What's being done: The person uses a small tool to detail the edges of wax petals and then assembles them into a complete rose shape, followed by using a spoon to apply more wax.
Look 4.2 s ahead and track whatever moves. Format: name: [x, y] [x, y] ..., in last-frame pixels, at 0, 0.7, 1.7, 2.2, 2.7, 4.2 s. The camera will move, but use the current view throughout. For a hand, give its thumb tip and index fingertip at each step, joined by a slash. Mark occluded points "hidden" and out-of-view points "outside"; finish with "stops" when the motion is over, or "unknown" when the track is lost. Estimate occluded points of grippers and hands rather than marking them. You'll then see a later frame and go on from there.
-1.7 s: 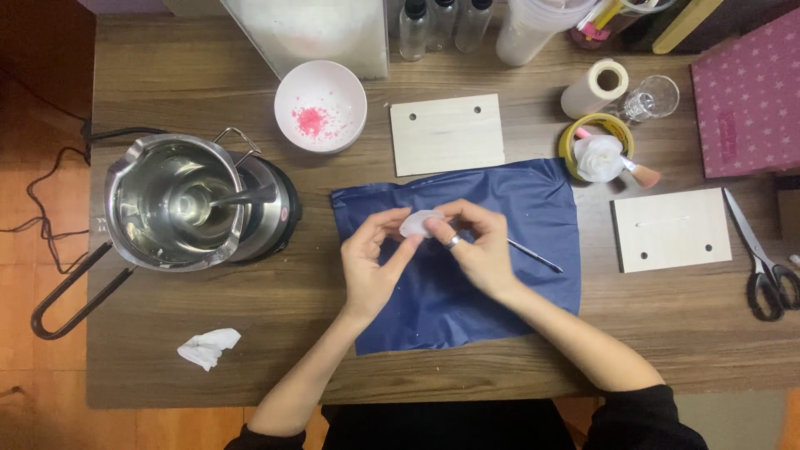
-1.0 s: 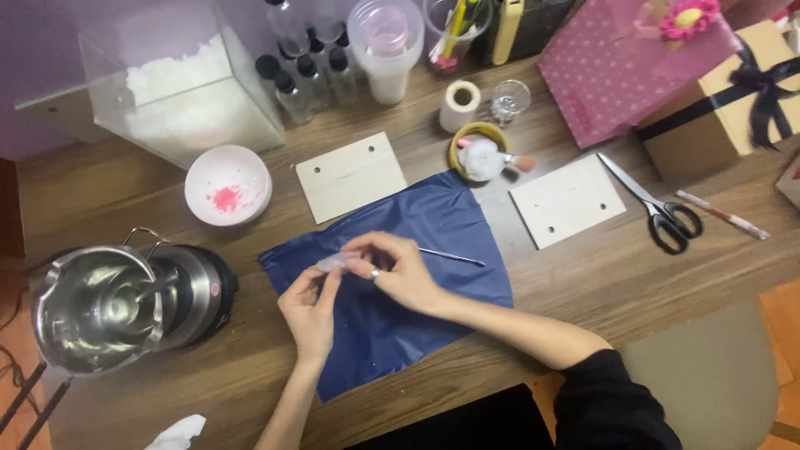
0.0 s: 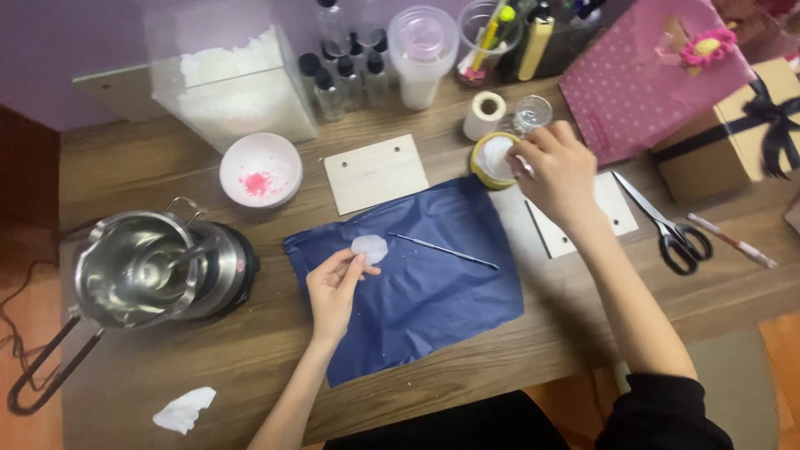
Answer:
white wax petal: [369, 249] [344, 284] hidden hidden hidden hidden
white wax rose: [499, 157] [376, 325] [384, 303] [382, 303] [382, 298] [393, 307]
left hand: [363, 257]/[366, 249] [340, 296]/[342, 280] [372, 312]/[373, 289] [368, 312]/[370, 292] [373, 306]/[366, 286] [379, 310]/[381, 285]
right hand: [514, 157]/[516, 157] [393, 319]/[383, 321] [406, 293]/[393, 287] [402, 300]/[390, 294] [397, 300]/[388, 289] [407, 257]/[408, 248]

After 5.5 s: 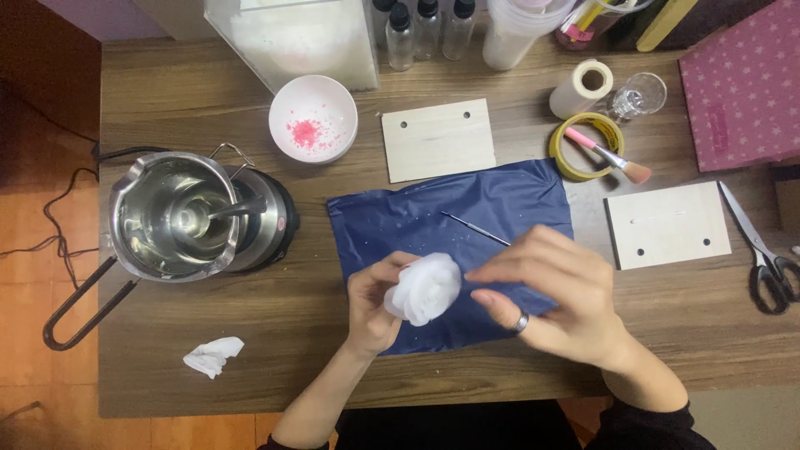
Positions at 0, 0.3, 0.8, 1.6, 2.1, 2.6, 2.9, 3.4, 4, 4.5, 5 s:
white wax rose: [425, 288] [423, 291] [425, 284] [431, 287] [444, 292] [437, 275] [442, 280] [399, 276] [411, 290] [402, 288] [411, 295]
left hand: [415, 291]/[415, 282] [409, 296]/[409, 304] [406, 290]/[411, 261] [421, 283]/[435, 261] [433, 290]/[443, 261] [426, 278]/[435, 254] [433, 286]/[436, 265] [395, 303]/[385, 244] [401, 309]/[397, 267] [390, 314]/[386, 259] [380, 306]/[392, 286]
right hand: [471, 293]/[467, 283] [448, 303]/[454, 286] [461, 285]/[447, 287] [473, 306]/[449, 289] [486, 315]/[456, 291] [483, 262]/[453, 271] [481, 265]/[455, 281] [438, 311]/[444, 317] [435, 319]/[432, 323] [449, 333]/[455, 312] [449, 302]/[469, 316]

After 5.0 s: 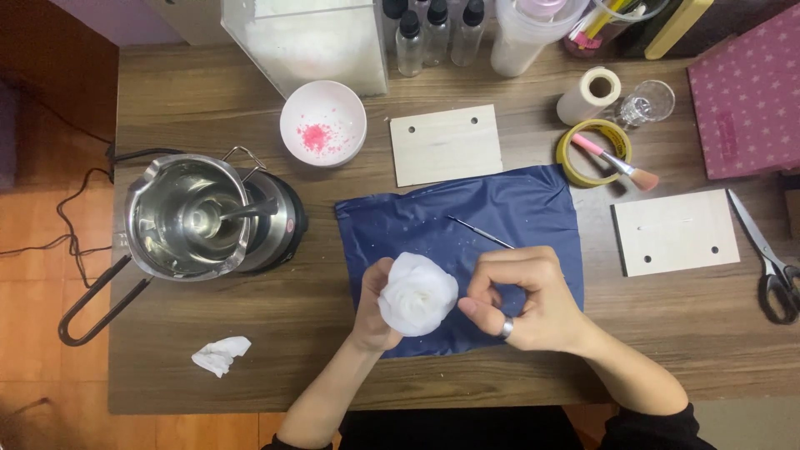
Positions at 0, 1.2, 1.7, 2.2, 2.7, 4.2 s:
white wax rose: [418, 295] [420, 290] [422, 300] [411, 295] [418, 305] [400, 305]
left hand: [387, 306]/[398, 286] [397, 302]/[400, 277] [409, 313]/[403, 293] [392, 318]/[394, 257] [410, 309]/[402, 270] [388, 279]/[395, 287]
right hand: [455, 302]/[475, 317] [459, 302]/[441, 261] [460, 304]/[440, 273] [453, 327]/[445, 324] [449, 339]/[447, 331] [471, 342]/[459, 316]

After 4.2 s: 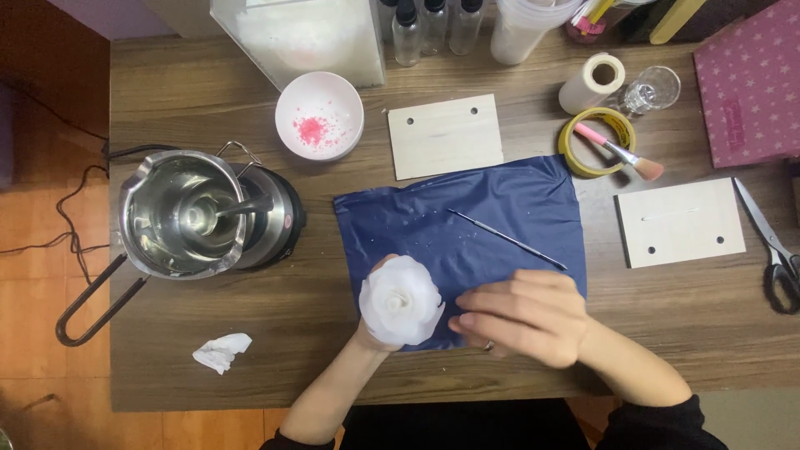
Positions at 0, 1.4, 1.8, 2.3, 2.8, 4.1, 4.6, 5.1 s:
white wax rose: [400, 301] [417, 325] [419, 328] [422, 327] [401, 285] [429, 309] [433, 312] [420, 308]
left hand: [387, 275]/[395, 283] [428, 306]/[418, 310] [432, 309]/[420, 314] [432, 296]/[417, 316] [409, 297]/[402, 260] [407, 336]/[417, 303] [411, 333]/[419, 305] [399, 323]/[409, 299]
right hand: [472, 341]/[459, 314] [469, 325]/[465, 331] [475, 331]/[465, 333] [474, 336]/[462, 340] [457, 290]/[458, 280] [460, 293]/[458, 298] [465, 288]/[467, 300] [451, 319]/[460, 324]

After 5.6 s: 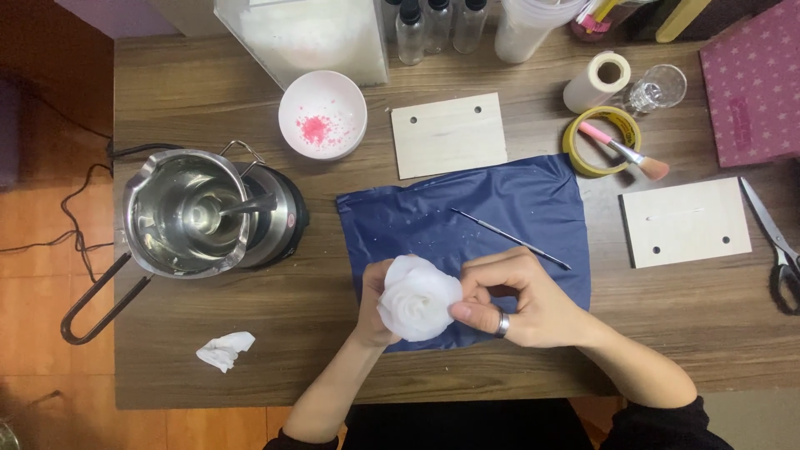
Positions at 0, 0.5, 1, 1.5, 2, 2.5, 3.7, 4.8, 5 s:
white wax rose: [419, 299] [417, 305] [432, 289] [420, 283] [437, 294] [443, 262] [439, 265] [443, 249] [443, 252]
left hand: [392, 316]/[413, 282] [411, 312]/[421, 293] [419, 286]/[435, 266] [411, 301]/[407, 259] [431, 285]/[436, 271] [428, 266]/[420, 237] [431, 271]/[423, 249] [428, 253]/[423, 224] [429, 252]/[429, 239]
right hand: [448, 308]/[461, 321] [465, 305]/[475, 313] [470, 312]/[457, 307] [473, 312]/[467, 305] [465, 302]/[450, 298] [469, 257]/[462, 255] [460, 254]/[463, 257] [466, 244]/[468, 247] [473, 252]/[468, 250]

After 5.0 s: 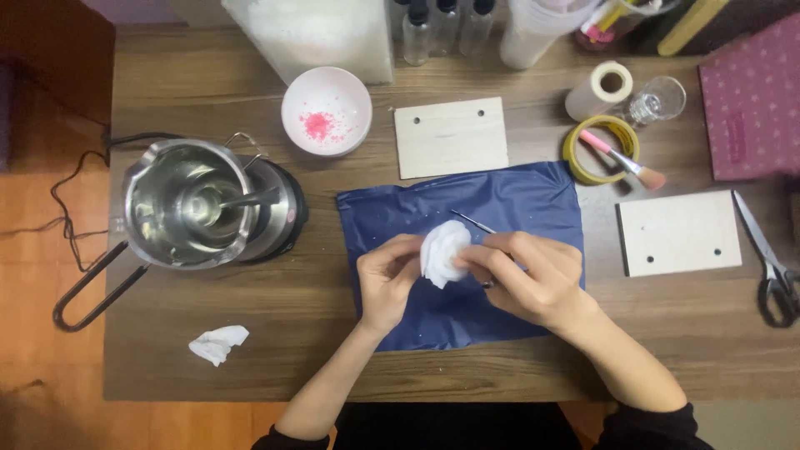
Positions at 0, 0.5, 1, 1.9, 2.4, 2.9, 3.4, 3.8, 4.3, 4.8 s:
white wax rose: [445, 254] [437, 266] [304, 294] [198, 197] [312, 185] [294, 215] [154, 229] [188, 230] [213, 233] [220, 228]
metal spoon: [232, 202] [232, 202] [232, 202] [232, 202] [206, 217] [102, 226] [128, 242] [119, 252] [114, 265] [115, 261]
left hand: [430, 253]/[431, 240] [425, 255]/[429, 250] [294, 281]/[315, 266] outside [290, 197]/[285, 198] [48, 214]/[58, 215] [83, 256]/[75, 228] [80, 265]/[42, 231] [83, 268]/[30, 232] [84, 264]/[27, 225]
right hand: [476, 254]/[471, 253] [457, 260]/[461, 262] [292, 304]/[304, 310] [219, 166]/[222, 191] [351, 155]/[352, 181] [313, 192]/[323, 206] [166, 210]/[171, 207] [198, 216]/[208, 212] [219, 223]/[230, 217] [224, 218]/[242, 213]

